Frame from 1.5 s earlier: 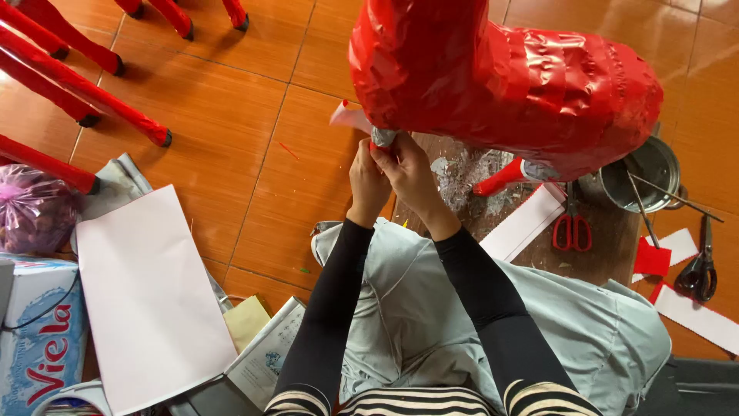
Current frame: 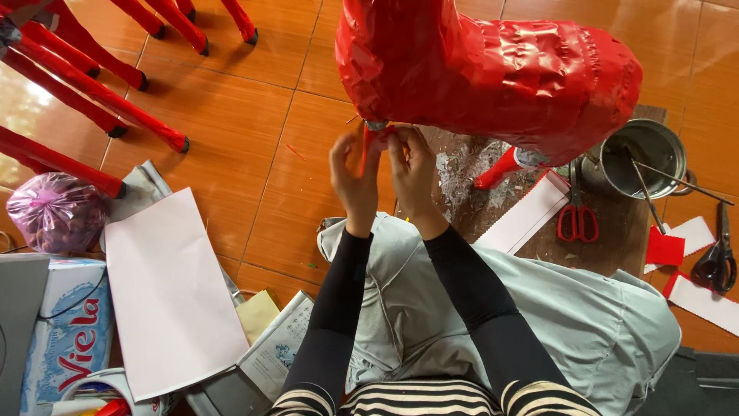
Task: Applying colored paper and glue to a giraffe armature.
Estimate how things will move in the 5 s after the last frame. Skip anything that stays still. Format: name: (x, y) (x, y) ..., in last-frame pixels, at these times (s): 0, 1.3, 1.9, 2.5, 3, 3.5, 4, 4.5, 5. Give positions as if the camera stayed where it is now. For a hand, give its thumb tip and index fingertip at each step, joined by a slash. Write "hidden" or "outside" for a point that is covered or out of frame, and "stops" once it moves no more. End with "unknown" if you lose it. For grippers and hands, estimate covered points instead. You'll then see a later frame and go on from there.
red paper-covered giraffe figure: (485, 72) (475, 94) (446, 78) outside outside outside stops
left hand: (373, 148)/(353, 136) (391, 155)/(341, 111) (370, 125)/(378, 112) outside unknown
right hand: (392, 136)/(386, 135) (387, 158)/(402, 118) (416, 213)/(432, 185) (414, 200)/(426, 181) (403, 207)/(414, 188) (396, 206)/(406, 186) (392, 206)/(402, 187) (396, 204)/(405, 186) (395, 213)/(405, 194)

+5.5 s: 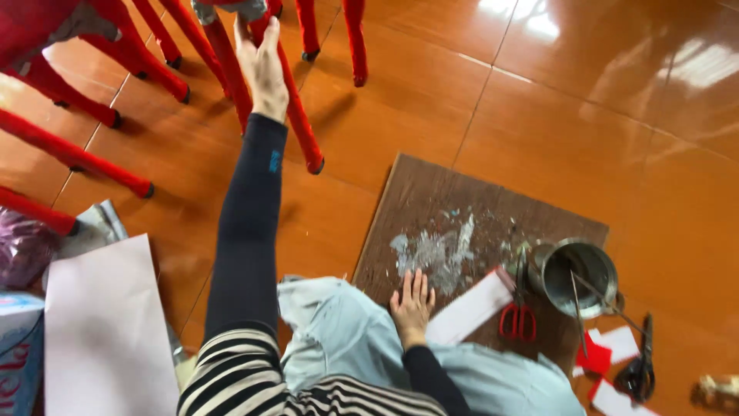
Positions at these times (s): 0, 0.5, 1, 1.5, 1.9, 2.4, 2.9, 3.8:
red paper-covered giraffe figure: (271, 23) (280, 116) (321, 283) (320, 303) (329, 287) (330, 280) (329, 283) (348, 164)
left hand: (269, 22)/(251, 1) (172, 202)/(197, 172) (159, 269)/(129, 243) (396, 320)/(398, 300) (397, 333)/(403, 314) (410, 330)/(414, 304) (412, 234)/(426, 186) (331, 226)/(318, 214)
right hand: (397, 290)/(409, 269) (475, 222)/(535, 166) (493, 325)/(494, 306) (493, 402)/(507, 375) outside/(520, 394) (523, 414)/(526, 371) (456, 391)/(430, 338) (476, 298)/(488, 256)

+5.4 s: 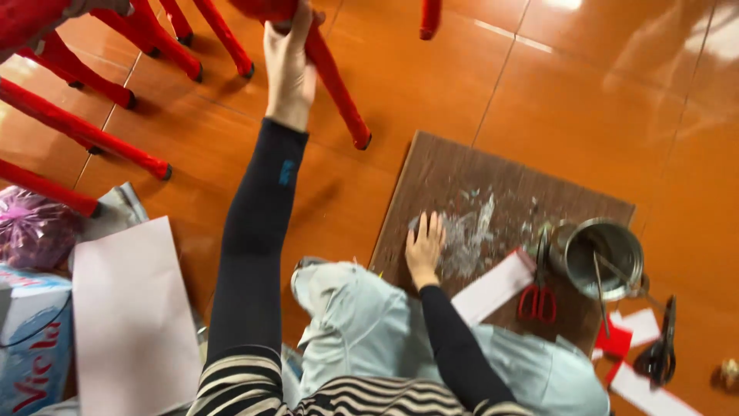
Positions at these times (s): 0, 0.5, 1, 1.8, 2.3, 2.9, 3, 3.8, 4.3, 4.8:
red paper-covered giraffe figure: (303, 17) outside outside outside outside hidden hidden hidden hidden hidden
right hand: (410, 229)/(426, 211) (414, 233)/(429, 215) (411, 227)/(427, 208) (410, 234)/(425, 215) (438, 289)/(440, 273) outside outside outside outside outside

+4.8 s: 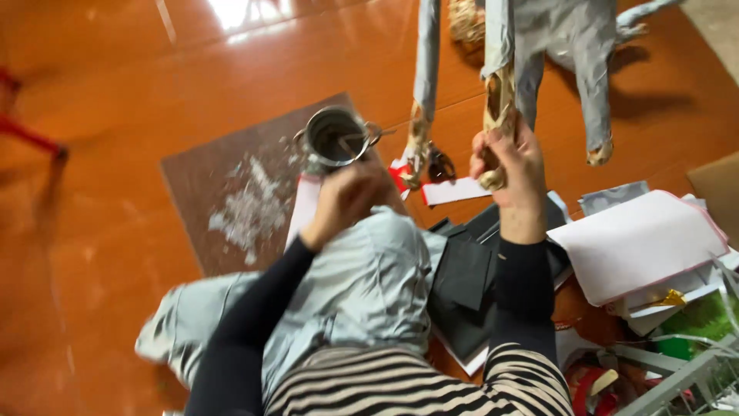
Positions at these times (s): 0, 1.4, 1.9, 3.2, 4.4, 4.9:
bamboo giraffe armature with grey paper: (548, 35) (213, 152) (184, 139) (137, 177) (173, 152) (203, 165)
left hand: (373, 187)/(377, 176) (191, 231)/(169, 220) (110, 183)/(81, 170) (124, 250)/(113, 227) (90, 221)/(76, 205) (191, 245)/(174, 234)
right hand: (489, 130)/(487, 118) (294, 198)/(295, 194) (285, 194)/(289, 186) (301, 208)/(293, 195) (291, 177)/(308, 148) (287, 197)/(304, 170)

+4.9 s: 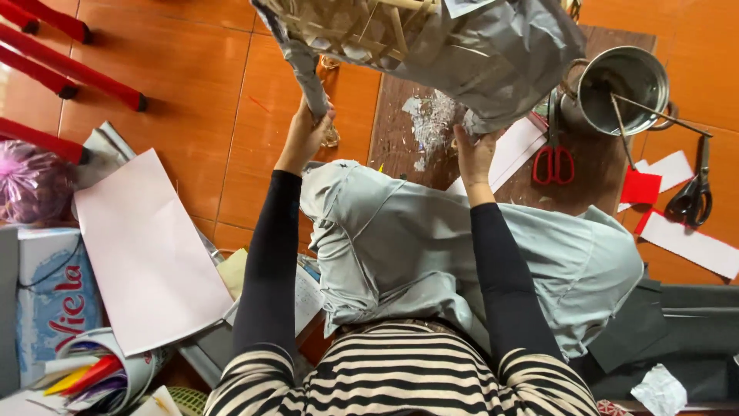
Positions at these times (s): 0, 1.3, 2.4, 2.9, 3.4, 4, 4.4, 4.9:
bamboo giraffe armature with grey paper: (427, 40) (458, 61) (352, 103) (369, 55) (430, 46) (459, 47) (452, 44) (469, 50)
left hand: (332, 112)/(323, 88) (344, 121)/(337, 103) (451, 194)/(460, 181) (444, 150)/(442, 137) (342, 73)/(309, 44) (350, 52)/(348, 44) (348, 57)/(324, 33) (365, 97)/(329, 57)
right hand: (456, 125)/(496, 106) (492, 102)/(495, 84) (533, 83)/(541, 63) (506, 114)/(510, 99) (481, 147)/(490, 138) (471, 134)/(470, 127) (485, 135)/(486, 126) (514, 130)/(522, 102)

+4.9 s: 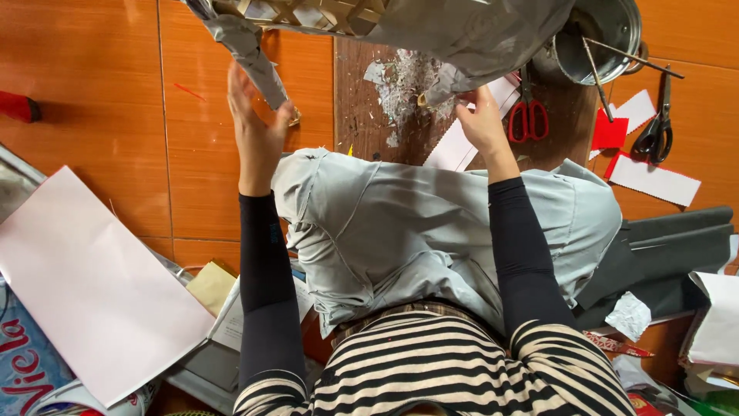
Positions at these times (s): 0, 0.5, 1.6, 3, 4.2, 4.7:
bamboo giraffe armature with grey paper: (398, 21) (476, 36) (413, 30) outside (387, 15) (344, 57)
left hand: (289, 102)/(234, 64) (259, 82)/(226, 53) (420, 159)/(411, 148) (277, 73)/(247, 44) (292, 100)/(268, 63) (242, 79)/(239, 64)
right hand: (459, 105)/(463, 73) (432, 72)/(433, 63) (438, 16)/(428, 22) (436, 80)/(447, 56) (445, 91)/(454, 68) (466, 62)/(462, 44)

